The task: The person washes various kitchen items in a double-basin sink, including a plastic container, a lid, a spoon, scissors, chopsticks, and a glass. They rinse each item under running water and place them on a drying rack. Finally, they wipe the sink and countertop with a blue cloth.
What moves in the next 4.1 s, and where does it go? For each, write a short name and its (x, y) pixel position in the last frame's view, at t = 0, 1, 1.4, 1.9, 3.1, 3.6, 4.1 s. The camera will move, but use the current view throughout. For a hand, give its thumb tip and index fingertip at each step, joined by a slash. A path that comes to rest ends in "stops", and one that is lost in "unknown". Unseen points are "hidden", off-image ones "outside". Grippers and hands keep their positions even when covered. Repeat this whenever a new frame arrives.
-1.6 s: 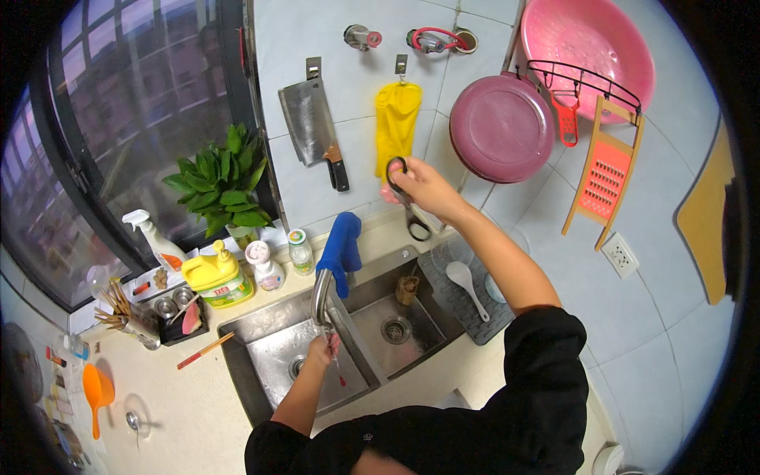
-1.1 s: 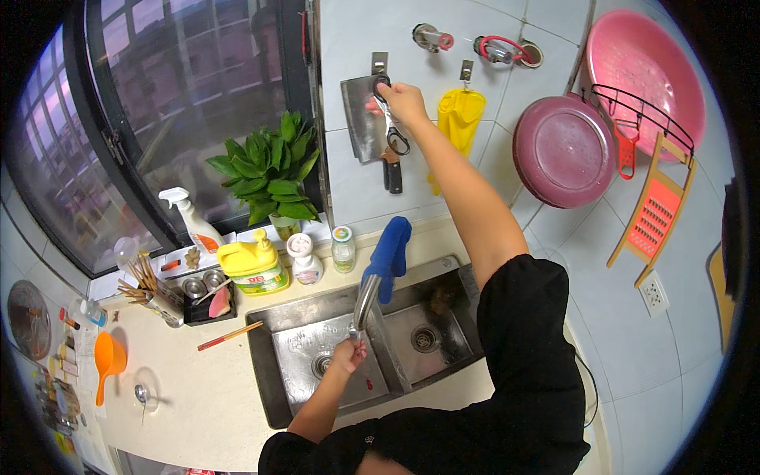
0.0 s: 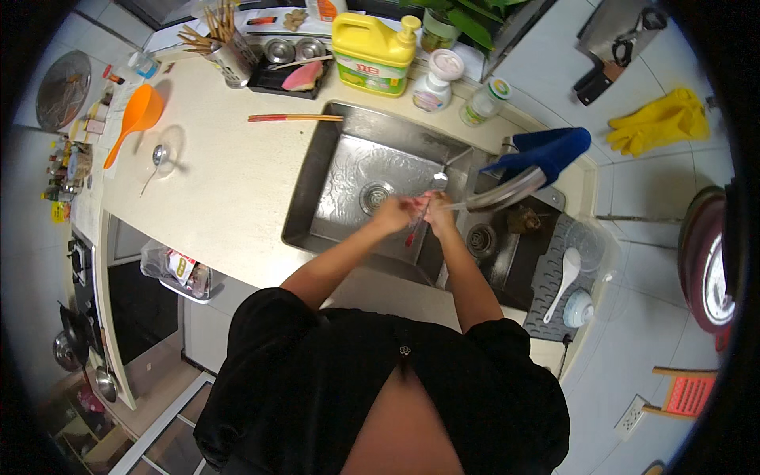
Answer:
small metal utensil with red handle: (417, 226) (480, 244) (566, 294) (566, 285) hidden hidden hidden
red and wood chopsticks: (294, 118) (401, 230) (398, 230) (390, 229) (429, 200) (421, 195) (412, 212)
left hand: (403, 199)/(406, 197) (431, 184)/(424, 191) (428, 181)/(422, 188) (405, 182)/(404, 195) (422, 181)/(431, 192) (427, 181)/(430, 185) (424, 188)/(420, 206)
right hand: (433, 190)/(425, 194) (480, 253)/(478, 250) (563, 297)/(565, 296) (565, 282)/(566, 279) (432, 183)/(429, 182) (439, 200)/(435, 200) (519, 159)/(519, 155)

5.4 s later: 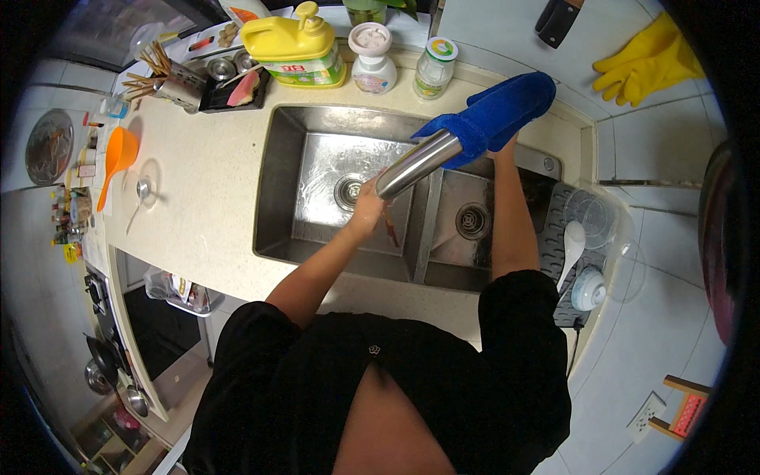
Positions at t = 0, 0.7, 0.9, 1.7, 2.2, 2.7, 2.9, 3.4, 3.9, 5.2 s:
red and wood chopsticks: (387, 222) (385, 219) (380, 217) (383, 226) (417, 250) (399, 260) (381, 286) (493, 286) (564, 285) (562, 299)
metal ladle: (140, 197) (140, 197) (140, 197) (140, 197) (140, 197) (159, 196) (206, 198) (352, 195) (358, 204) (397, 210)
clear plastic bowl: (148, 183) (148, 183) (148, 183) (148, 183) (148, 183) (174, 181) (225, 195) (364, 196) (374, 203) (364, 194)
left hand: (387, 180)/(395, 178) (386, 171)/(398, 184) (384, 170)/(392, 180) (348, 175)/(352, 164) (148, 187)/(160, 188) (156, 202)/(164, 201) (203, 212)/(198, 189) (350, 206)/(346, 184) (353, 217)/(354, 196) (353, 205)/(347, 182)
right hand: (506, 109)/(494, 102) (500, 101)/(501, 103) (463, 183)/(455, 189) (401, 165)/(397, 167) (408, 189)/(413, 194) (398, 204)/(401, 210) (389, 223)/(390, 227) (508, 258)/(507, 257) (574, 265)/(576, 258) (392, 183)/(389, 183)

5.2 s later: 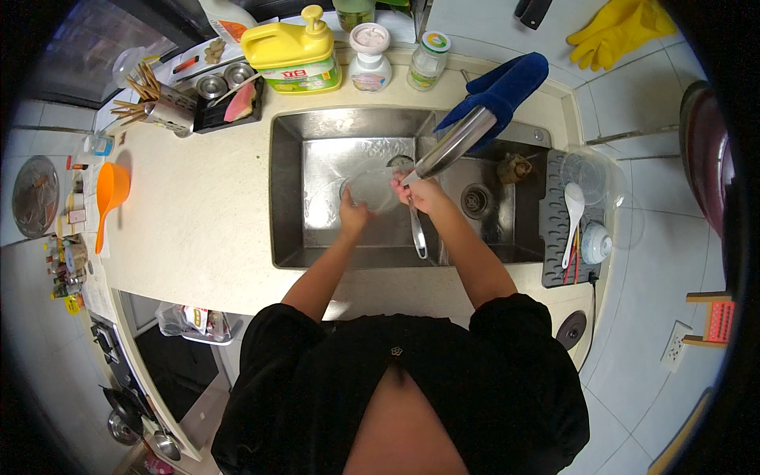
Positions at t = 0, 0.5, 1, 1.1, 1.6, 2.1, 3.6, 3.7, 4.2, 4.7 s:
metal ladle: (411, 199) (446, 205) (556, 227) (571, 244) (583, 237) (578, 256) stops
clear plastic bowl: (374, 191) (384, 185) (404, 189) (402, 187) (405, 191) (393, 193) (378, 184) (380, 195) (394, 192) (393, 203)
left hand: (364, 203)/(353, 182) (363, 196)/(359, 186) (371, 190)/(369, 183) (368, 192)/(366, 182) (372, 204)/(370, 186) (371, 203)/(373, 185) (356, 208)/(365, 214) (364, 190)/(381, 189) (393, 176)/(397, 172) (363, 191)/(369, 196)
right hand: (400, 176)/(397, 176) (433, 194)/(436, 195) (554, 225)/(555, 223) (574, 236)/(576, 235) (582, 230)/(588, 229) (391, 189)/(392, 186) (400, 187)/(395, 189) (402, 196)/(401, 194) (435, 199)/(431, 198) (488, 88)/(483, 83)

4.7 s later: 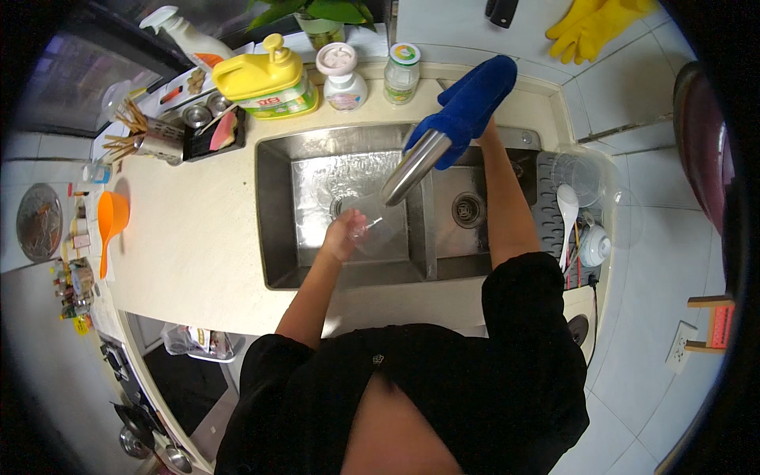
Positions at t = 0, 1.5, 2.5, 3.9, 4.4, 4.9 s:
clear plastic bowl: (374, 223) (369, 233) (563, 227) (597, 218) stops
blue cloth: (468, 106) (468, 106) (468, 106) (468, 106) (493, 105) (402, 378)
left hand: (349, 210)/(356, 214) (329, 220)/(337, 220) (319, 260)/(317, 256) (363, 264)/(369, 255) (347, 296)/(352, 289) (383, 348)/(370, 326)
right hand: (469, 93)/(463, 89) (406, 254)/(396, 254) (566, 262)/(563, 262) (394, 303)/(385, 304) (519, 138)/(505, 137) (479, 380)/(521, 297)

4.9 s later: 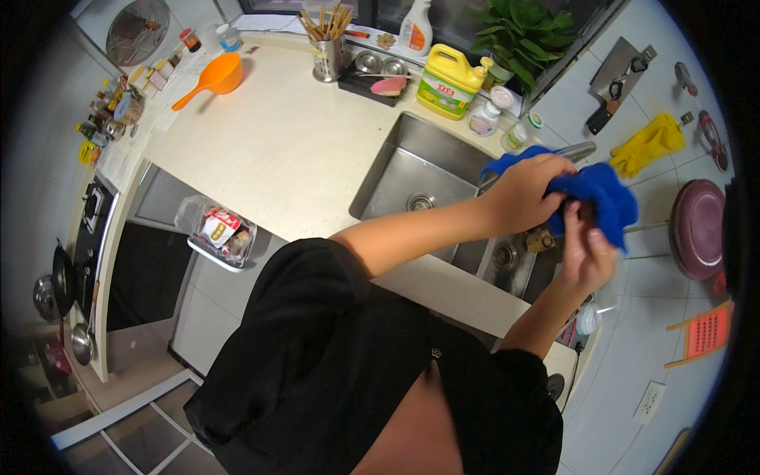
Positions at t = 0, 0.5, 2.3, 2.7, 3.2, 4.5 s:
blue cloth: (582, 192) (418, 214) (259, 168) (362, 137) (371, 157) (504, 257)
left hand: (559, 196)/(569, 171) (454, 211)/(454, 216) (267, 161)/(247, 150) (381, 137)/(385, 126) (354, 138)/(366, 124) (493, 277)/(504, 271)
right hand: (592, 232)/(608, 194) (419, 211)/(422, 195) (378, 264)/(378, 260) (397, 292)/(396, 289) (417, 282)/(416, 280) (467, 355)/(466, 351)

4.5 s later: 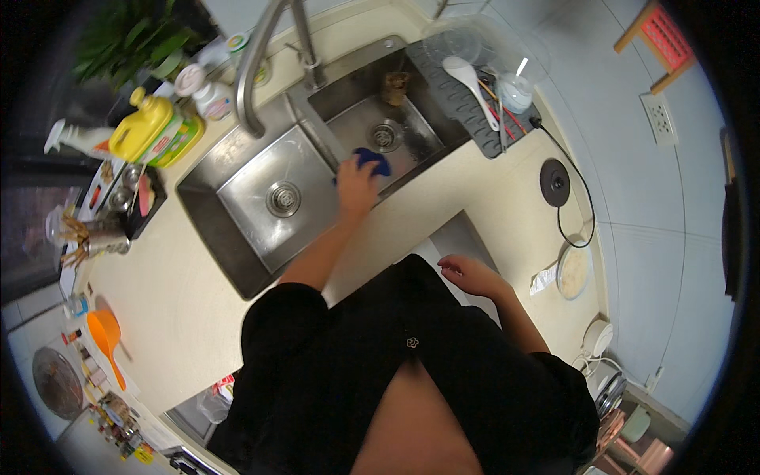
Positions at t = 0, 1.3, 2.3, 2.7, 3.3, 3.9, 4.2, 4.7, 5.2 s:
blue cloth: (368, 165) (267, 223) (319, 215) (322, 173) (278, 69) (274, 72) (296, 84) (284, 79) (277, 96)
glass jar with colorful lid: (248, 57) (248, 57) (248, 57) (247, 56) (209, 148) (211, 194) (209, 198) (211, 208) (207, 132)
left hand: (387, 181)/(387, 167) (259, 238)/(249, 240) (272, 178)/(275, 176) (272, 67)/(234, 63) (239, 145)/(223, 144) (242, 197)/(210, 188) (242, 200)/(209, 192) (242, 209)/(210, 200) (242, 133)/(214, 123)
right hand: (445, 272)/(441, 265) (294, 188)/(287, 179) (323, 202)/(310, 191) (318, 141)/(315, 138) (269, 83)/(281, 58) (270, 70)/(270, 58) (288, 70)/(294, 57) (273, 80)/(270, 68) (269, 107)/(260, 109)

